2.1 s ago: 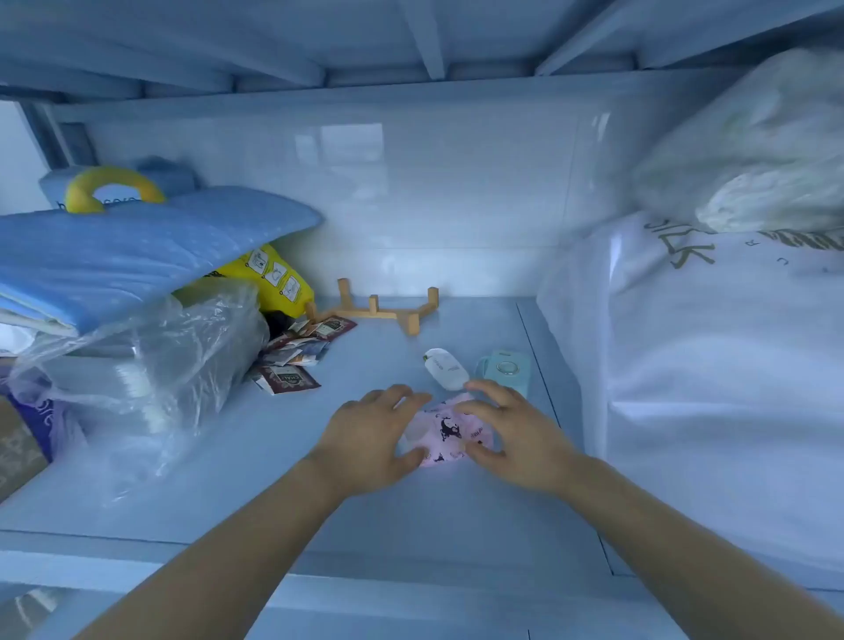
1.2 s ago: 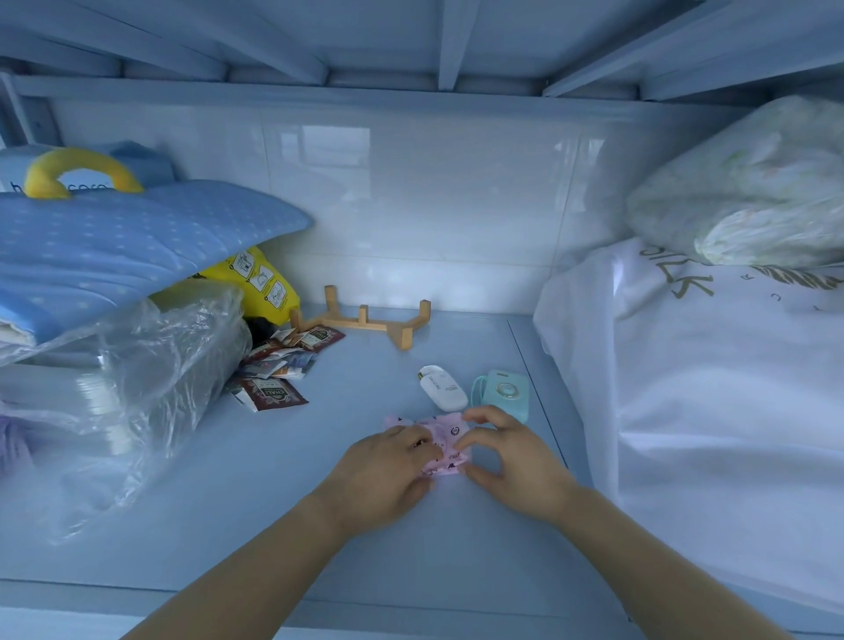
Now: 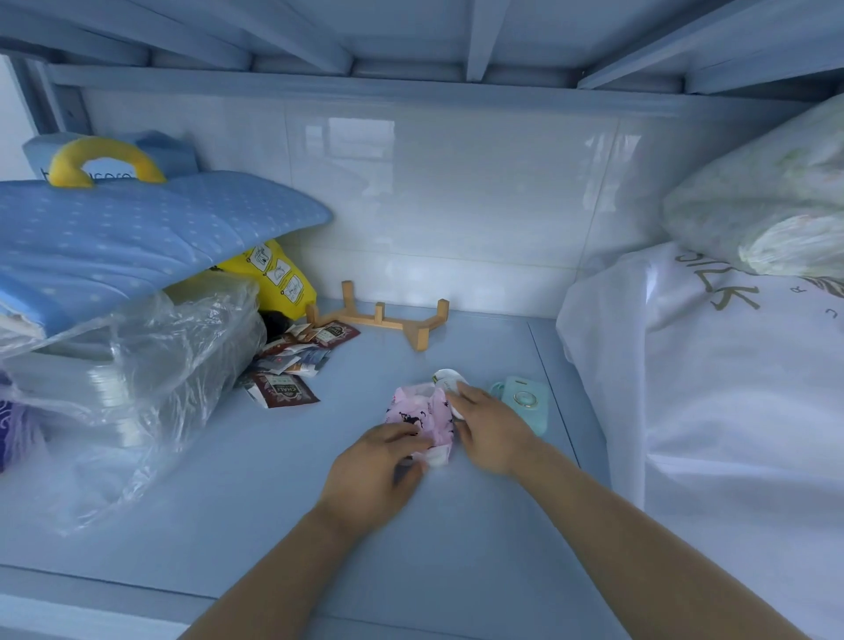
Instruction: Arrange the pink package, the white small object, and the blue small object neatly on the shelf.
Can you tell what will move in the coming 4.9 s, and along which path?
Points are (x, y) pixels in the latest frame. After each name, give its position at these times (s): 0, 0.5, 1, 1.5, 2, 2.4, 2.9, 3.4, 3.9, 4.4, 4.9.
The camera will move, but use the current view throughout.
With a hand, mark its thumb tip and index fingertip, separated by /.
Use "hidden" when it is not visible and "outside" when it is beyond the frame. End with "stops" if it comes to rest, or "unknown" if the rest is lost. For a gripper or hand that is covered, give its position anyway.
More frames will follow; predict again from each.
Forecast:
pink patterned soft package: (422, 422) (403, 419) (404, 417) (404, 416) (407, 417) (415, 413) (411, 411) (451, 410) (455, 424) (454, 421) (450, 413)
small white oval device: (451, 389) (458, 429) (462, 438) (462, 438) (462, 438) (462, 438) (446, 452) (468, 465) (459, 479) (474, 474) (465, 461)
small teal device with strap: (524, 404) (524, 404) (524, 404) (508, 401) (499, 415) (508, 428) (514, 429) stops
left hand: (422, 462)/(435, 440) (407, 465)/(433, 436) (409, 467)/(434, 443) (414, 459)/(436, 444) (412, 458)/(432, 442) (420, 462)/(436, 443) (405, 462)/(425, 434) (465, 473)/(477, 438) (475, 495)/(476, 448) (464, 482)/(491, 442) (472, 477)/(479, 417)
right hand: (459, 416)/(445, 387) (461, 450)/(460, 424) (489, 435)/(492, 401) (490, 417)/(488, 390) (492, 435)/(482, 426) (475, 457)/(472, 425) (425, 476)/(446, 418) (483, 457)/(486, 417) (491, 476)/(479, 438) (488, 470)/(486, 431) (492, 475)/(480, 448)

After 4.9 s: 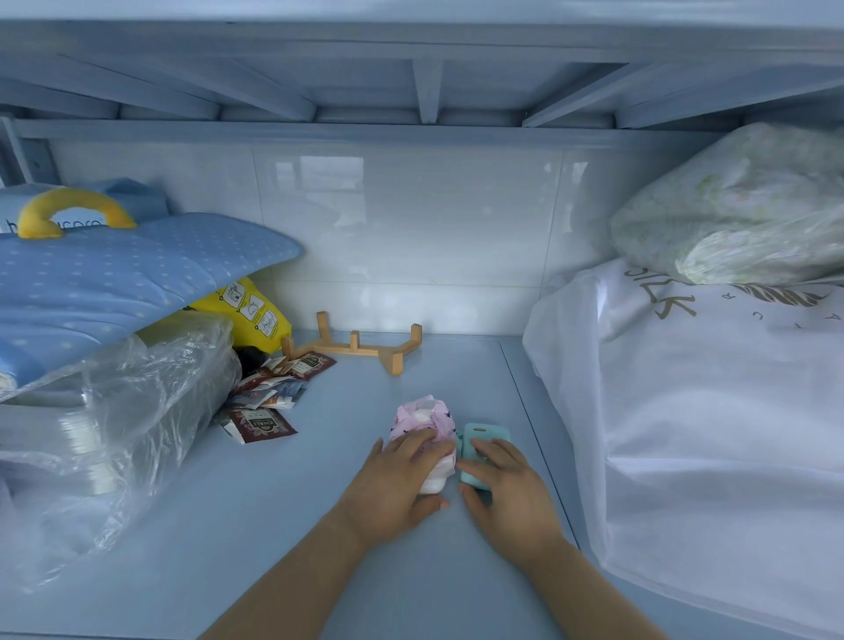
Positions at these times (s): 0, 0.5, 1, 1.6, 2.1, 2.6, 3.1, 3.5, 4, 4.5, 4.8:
pink patterned soft package: (423, 434) (415, 430) (414, 432) (411, 440) (407, 473) outside outside hidden hidden hidden hidden
small white oval device: (435, 478) (447, 429) (451, 435) (453, 441) hidden hidden hidden hidden hidden hidden hidden
small teal device with strap: (484, 450) (484, 450) (487, 454) (487, 461) (488, 503) outside outside hidden hidden hidden hidden
left hand: (448, 495)/(451, 435) (412, 506)/(444, 458) (427, 467)/(453, 437) (417, 485)/(452, 441) (425, 552)/(459, 495) outside outside unknown
right hand: (467, 491)/(454, 466) (468, 484)/(456, 461) (462, 490)/(463, 474) (470, 487)/(461, 458) (480, 526)/(465, 500) outside outside unknown

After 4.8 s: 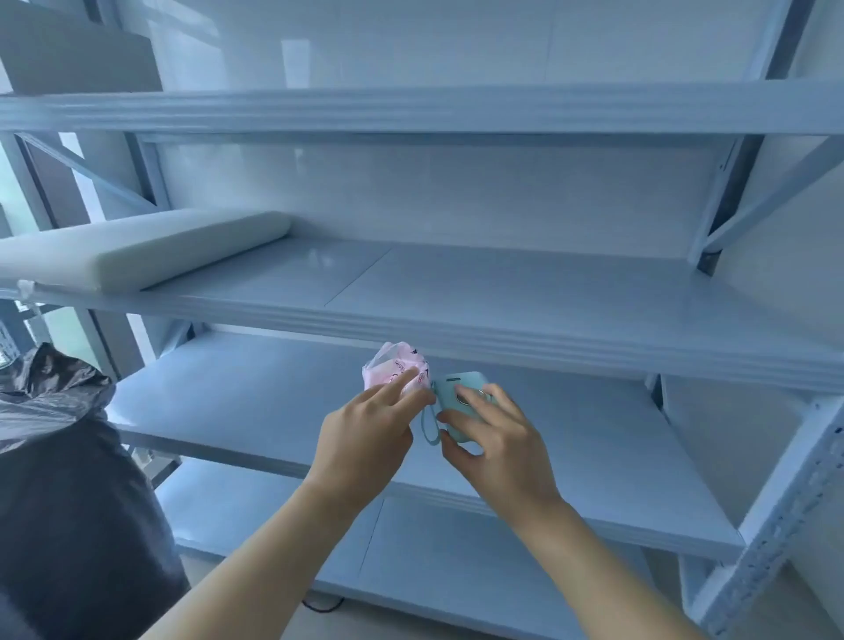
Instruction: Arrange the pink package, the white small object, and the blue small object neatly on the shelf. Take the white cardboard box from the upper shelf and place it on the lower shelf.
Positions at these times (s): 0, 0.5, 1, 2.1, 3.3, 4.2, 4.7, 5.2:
pink patterned soft package: (396, 372) (368, 261) (390, 261) (365, 270) stops
small teal device with strap: (462, 402) (378, 260) (391, 259) (377, 260) hidden hidden hidden hidden
left hand: (388, 438)/(424, 412) (355, 290)/(381, 277) (378, 278)/(400, 270) (375, 283)/(383, 270) (135, 228)/(117, 223) outside outside outside
right hand: (448, 434)/(442, 419) (394, 295)/(393, 288) (405, 286)/(402, 280) (387, 284)/(389, 276) (147, 228)/(146, 213) outside outside outside

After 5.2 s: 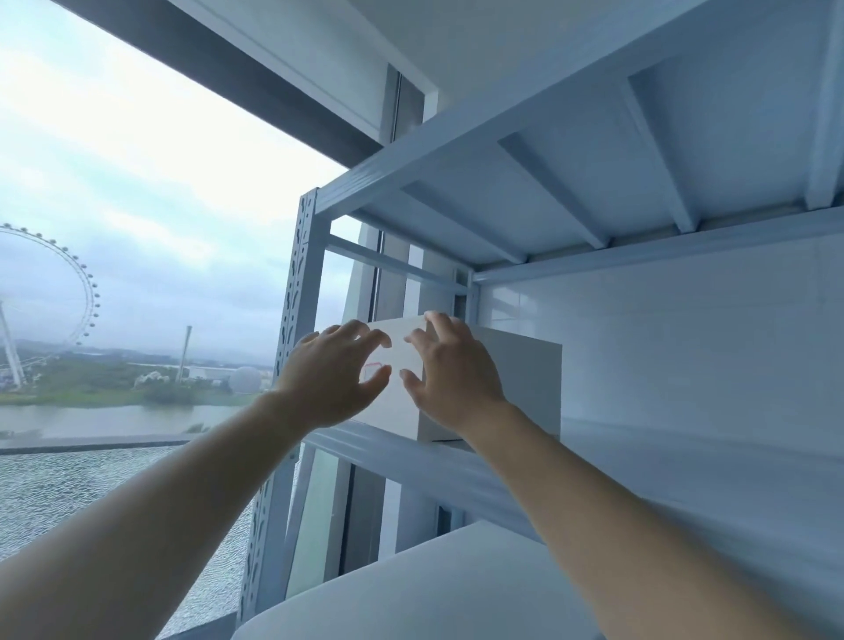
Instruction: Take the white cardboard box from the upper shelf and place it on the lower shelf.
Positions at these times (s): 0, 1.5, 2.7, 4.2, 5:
white cardboard box with red label: (455, 380) (422, 378) (454, 581) hidden hidden
left hand: (390, 365)/(388, 344) (464, 386)/(444, 314) unknown
right hand: (403, 366)/(410, 336) (486, 361)/(498, 310) unknown

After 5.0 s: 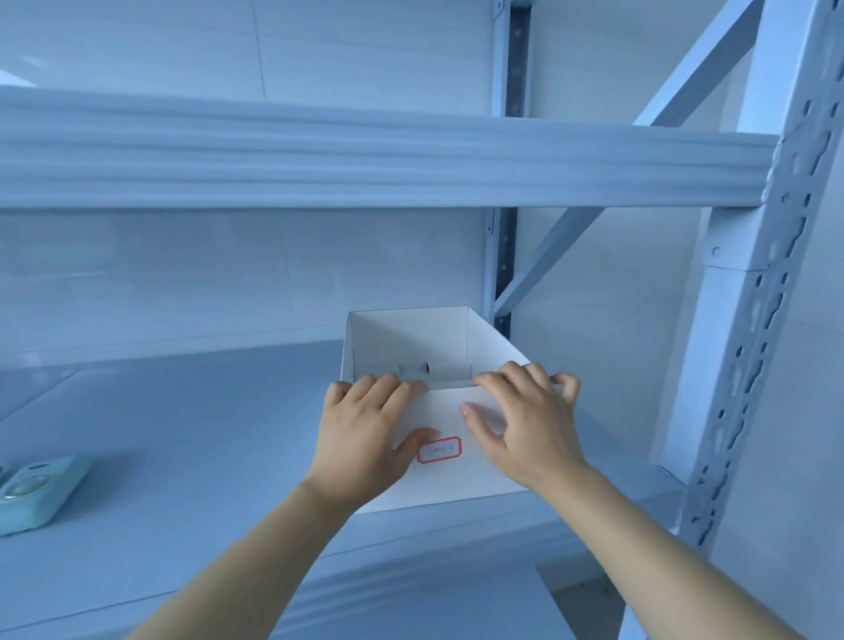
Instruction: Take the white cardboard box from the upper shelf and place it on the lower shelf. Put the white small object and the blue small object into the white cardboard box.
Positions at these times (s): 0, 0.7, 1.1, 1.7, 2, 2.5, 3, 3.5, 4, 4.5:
small white oval device: outside outside outside outside outside outside outside outside (52, 507) (184, 357)
small teal device with strap: (37, 492) (37, 492) (37, 492) (37, 492) (37, 492) (18, 501) (48, 492) (82, 486) (151, 482) (276, 334)
white cardboard box with red label: (433, 402) (402, 404) (388, 407) (453, 394) stops
left hand: (434, 426)/(417, 392) (445, 430)/(425, 399) (422, 434)/(402, 397) (213, 472)/(207, 421) (1, 532)/(6, 478) outside outside/(6, 485) outside (53, 519)/(72, 498) (192, 376)/(206, 344)
right hand: (464, 403)/(475, 389) (439, 417)/(469, 397) (424, 416)/(444, 397) (233, 451)/(232, 432) (54, 498)/(51, 472) outside (6, 526)/outside (51, 520)/(38, 491) (105, 524)/(98, 485) (234, 372)/(222, 331)

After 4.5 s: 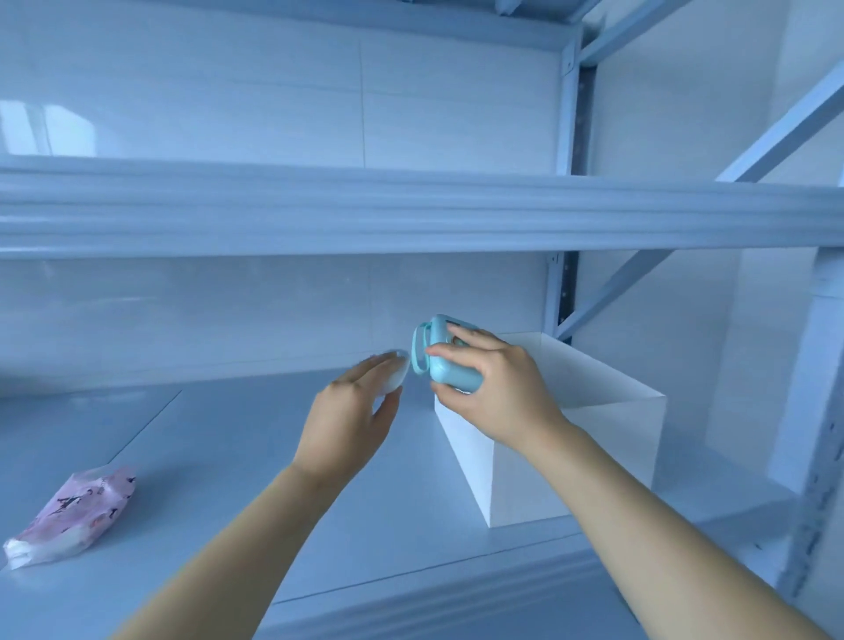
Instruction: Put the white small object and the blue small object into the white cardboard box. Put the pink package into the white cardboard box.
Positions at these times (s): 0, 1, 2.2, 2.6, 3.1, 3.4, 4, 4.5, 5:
small white oval device: (394, 372) (539, 373) (558, 385) (589, 403) hidden hidden hidden hidden hidden
small teal device with strap: (452, 354) (588, 383) hidden hidden hidden hidden hidden hidden hidden
white cardboard box with red label: (554, 425) (554, 425) (535, 427) (554, 453) (555, 462) (547, 462) (507, 431) stops
left hand: (393, 389)/(409, 362) (533, 378)/(542, 357) (554, 384)/(560, 373) (588, 406)/(592, 389) (590, 426)/(584, 451) (638, 431)/(603, 454) (577, 465)/(554, 412) (394, 465)/(382, 414) (166, 527)/(169, 483)
right hand: (437, 385)/(426, 351) (596, 393)/(574, 377) (588, 429)/(596, 419) (618, 458)/(634, 445) (653, 484)/(665, 469) (646, 481)/(664, 466) (583, 447)/(596, 428) (413, 454)/(408, 421) (206, 512)/(205, 485)

